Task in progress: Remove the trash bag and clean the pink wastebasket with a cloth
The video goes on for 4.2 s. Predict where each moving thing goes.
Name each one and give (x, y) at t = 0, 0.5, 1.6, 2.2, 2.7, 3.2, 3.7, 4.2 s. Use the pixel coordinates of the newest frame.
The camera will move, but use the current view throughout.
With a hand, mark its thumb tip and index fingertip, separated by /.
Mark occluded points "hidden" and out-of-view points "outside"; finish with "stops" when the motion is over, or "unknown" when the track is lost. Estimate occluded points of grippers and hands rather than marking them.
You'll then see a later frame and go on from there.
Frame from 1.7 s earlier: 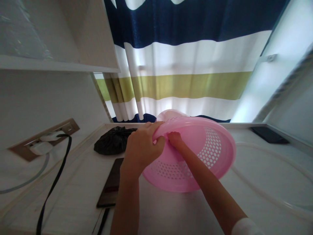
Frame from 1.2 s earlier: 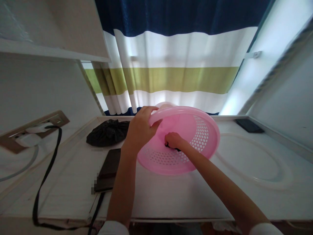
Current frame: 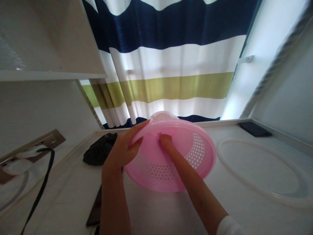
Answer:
pink plastic wastebasket: (170, 149) (171, 153) (170, 156) (165, 151) (165, 148) (164, 150) (163, 155) (163, 157)
small black cloth: hidden hidden (166, 162) (158, 145) (161, 148) (163, 152) (167, 156) (169, 163)
left hand: (142, 138)/(148, 122) (149, 135)/(147, 113) (155, 141)/(155, 124) (150, 137)/(151, 127) (143, 135)/(145, 126) (142, 135)/(143, 127) (142, 138)/(141, 128) (142, 140)/(143, 129)
right hand: (162, 138)/(162, 138) (162, 141)/(163, 140) (162, 153)/(161, 153) (158, 142)/(158, 140) (157, 138)/(158, 139) (159, 138)/(160, 138) (162, 153)/(161, 150) (164, 161)/(161, 158)

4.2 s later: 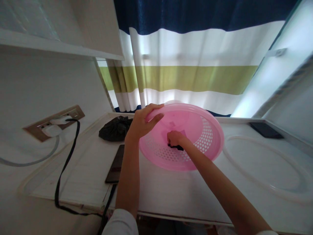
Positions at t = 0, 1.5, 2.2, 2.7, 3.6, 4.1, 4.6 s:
pink plastic wastebasket: (180, 133) (175, 127) (186, 131) (182, 127) (180, 122) (183, 125) (187, 133)
small black cloth: (176, 147) (169, 132) (181, 148) (174, 138) (169, 128) (176, 138) (179, 147)
left hand: (164, 116)/(164, 107) (157, 115)/(156, 106) (170, 119)/(172, 105) (169, 113)/(166, 108) (167, 110)/(168, 103) (169, 111)/(170, 104) (169, 116)/(169, 110)
right hand: (172, 144)/(169, 142) (168, 127)/(168, 127) (176, 143)/(174, 143) (171, 131)/(171, 131) (169, 123)/(170, 124) (172, 133)/(171, 132) (175, 144)/(173, 141)

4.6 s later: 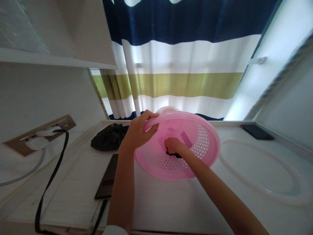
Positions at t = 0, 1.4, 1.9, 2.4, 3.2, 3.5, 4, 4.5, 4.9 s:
pink plastic wastebasket: (177, 142) (174, 134) (175, 136) (175, 140) (170, 136) (170, 135) (171, 140) (176, 146) (172, 141)
small black cloth: (173, 154) hidden (168, 144) (169, 156) (163, 139) (163, 138) (169, 146) (169, 159) (165, 146)
left hand: (158, 125)/(158, 119) (159, 126)/(154, 117) (160, 121)/(159, 113) (159, 124)/(163, 114) (153, 121)/(151, 118) (153, 120)/(152, 116) (156, 122)/(154, 116) (165, 129)/(157, 121) (158, 125)/(150, 121)
right hand: (169, 151)/(167, 148) (163, 131)/(164, 132) (165, 136)/(165, 137) (166, 149)/(165, 148) (161, 132)/(162, 133) (161, 131)/(162, 132) (165, 142)/(164, 140) (163, 152)/(162, 151) (162, 137)/(163, 138)

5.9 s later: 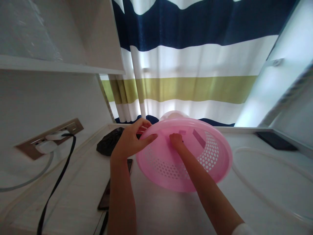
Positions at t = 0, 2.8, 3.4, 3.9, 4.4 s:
pink plastic wastebasket: (183, 150) (186, 148) (190, 153) (186, 155) (184, 151)
small black cloth: hidden hidden (177, 153) (177, 161) (170, 148)
left hand: (155, 137)/(152, 128) (168, 132)/(166, 125) (168, 134)/(168, 126) (169, 135)/(170, 128) (166, 133)/(169, 130)

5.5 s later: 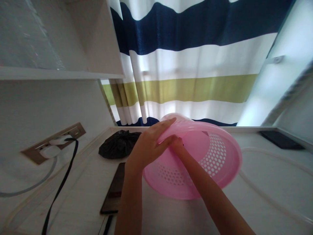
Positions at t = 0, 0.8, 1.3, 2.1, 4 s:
pink plastic wastebasket: (190, 155) (189, 159) (187, 156) (187, 152) (191, 147)
small black cloth: hidden (186, 170) (175, 154) (175, 153) hidden
left hand: (176, 137)/(176, 120) (172, 138)/(175, 131) (168, 135)/(166, 139) (173, 136)/(168, 134) (172, 137)/(161, 138)
right hand: (171, 141)/(171, 142) (177, 165)/(176, 162) (170, 148)/(171, 148) (169, 143)/(169, 142) (169, 138)/(169, 140)

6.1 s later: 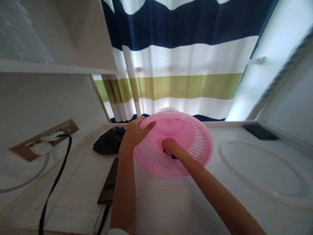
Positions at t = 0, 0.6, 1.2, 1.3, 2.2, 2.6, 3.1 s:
pink plastic wastebasket: (173, 141) (173, 138) (174, 136) (174, 137) (173, 140) (170, 138) (173, 135)
small black cloth: (171, 155) (167, 141) (169, 140) (170, 141) (172, 154) (163, 137) (167, 139)
left hand: (154, 124)/(148, 129) (154, 123)/(151, 125) (153, 122)/(151, 124) (153, 122)/(150, 125) (147, 129)/(150, 126) (143, 130)/(148, 127) (148, 127)/(152, 125)
right hand: (166, 149)/(165, 147) (165, 135)/(165, 135) (167, 135)/(167, 134) (167, 136)/(167, 136) (166, 145)/(164, 143) (163, 135)/(163, 136) (164, 134)/(162, 134)

